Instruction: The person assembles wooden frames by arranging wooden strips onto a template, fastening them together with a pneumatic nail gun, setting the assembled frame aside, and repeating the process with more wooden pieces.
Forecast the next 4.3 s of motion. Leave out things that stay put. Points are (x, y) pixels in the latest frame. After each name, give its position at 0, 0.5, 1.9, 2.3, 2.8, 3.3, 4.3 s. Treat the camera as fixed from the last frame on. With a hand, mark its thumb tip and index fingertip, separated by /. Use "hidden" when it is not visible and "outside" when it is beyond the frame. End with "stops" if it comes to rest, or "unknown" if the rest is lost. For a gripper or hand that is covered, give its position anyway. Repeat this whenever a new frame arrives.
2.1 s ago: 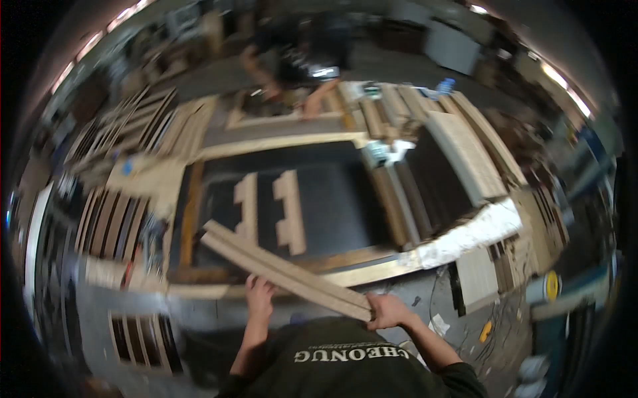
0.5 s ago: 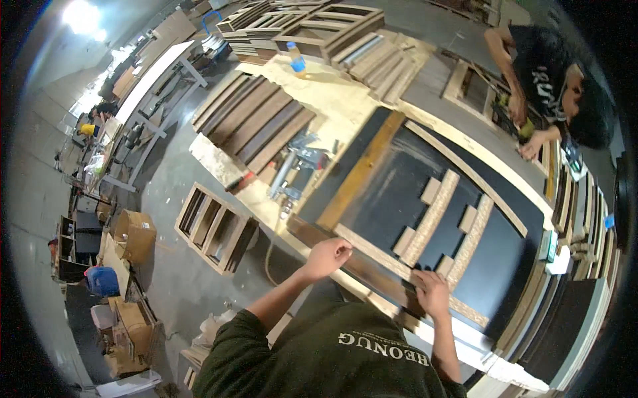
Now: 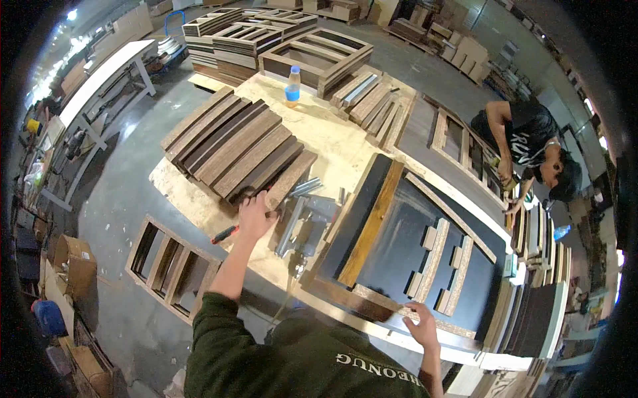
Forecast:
long narrow wooden strip: (414, 314) (424, 319) (424, 319) (424, 319) (425, 320) (416, 319) (418, 316)
short wide wooden board: (289, 179) (409, 260) (386, 242) stops
short wide wooden board: hidden (264, 174) (299, 191) (457, 270) (482, 292) stops
left hand: (272, 215)/(262, 194) (242, 213)/(239, 202) (259, 230)/(265, 223) (409, 315)/(411, 310) (438, 329)/(439, 321) (438, 333)/(446, 320) (369, 249)/(369, 230)
right hand: (404, 319)/(408, 305) (404, 267)/(407, 262) (378, 277)/(389, 263) (435, 296)/(460, 287) (475, 305)/(481, 297) (466, 320)/(471, 312) (433, 323)/(436, 310)

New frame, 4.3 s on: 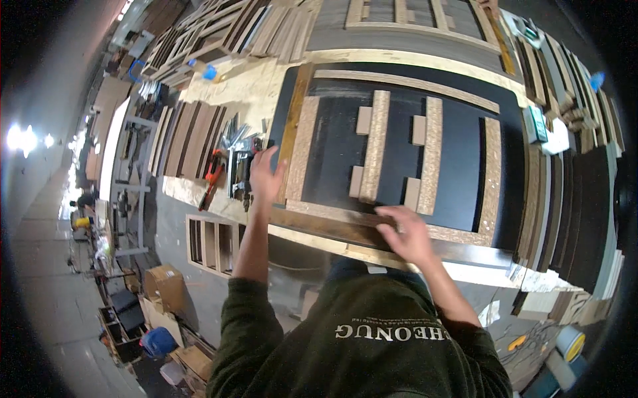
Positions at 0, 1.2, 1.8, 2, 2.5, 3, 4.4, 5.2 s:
gray pneumatic nail gun: (242, 167) (242, 167) (244, 158) (220, 179) (265, 211) (268, 211) (259, 204) (238, 176)
left hand: (286, 163)/(277, 147) (320, 163)/(312, 139) (254, 166)/(239, 149) (225, 186)/(225, 178) (263, 221)/(265, 199) (264, 222)/(270, 199) (259, 216)/(260, 199) (244, 189)/(237, 180)
right hand: (382, 229)/(383, 210) (312, 217)/(305, 191) (315, 217)/(309, 188) (314, 217)/(310, 188) stops

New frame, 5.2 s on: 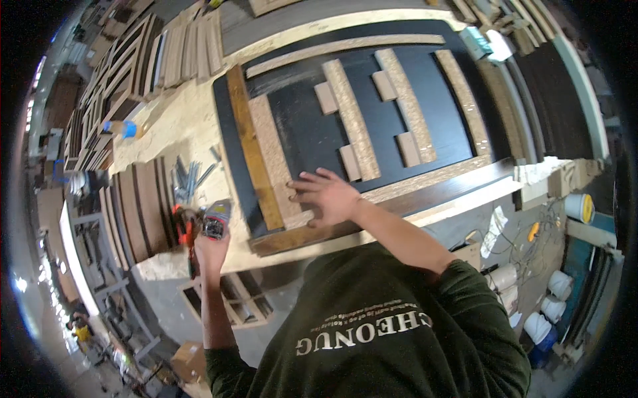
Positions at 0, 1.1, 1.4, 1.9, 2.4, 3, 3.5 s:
wooden crosspiece with two blocks: (352, 118) (352, 118) (350, 125) (335, 129) stops
gray pneumatic nail gun: (214, 223) (224, 232) (224, 232) (224, 232) hidden hidden (304, 227)
left hand: (227, 233)/(213, 228) (307, 206)/(291, 184) (362, 161)/(356, 137) (360, 153)/(334, 131) (271, 197)/(252, 197) (296, 197)/(282, 193) (312, 245)/(292, 216)
right hand: (314, 225)/(295, 199) (375, 188)/(372, 158) (379, 207)/(374, 170) (378, 203)/(369, 175) (373, 199)/(361, 174) (384, 200)/(364, 172) (395, 199)/(373, 164)

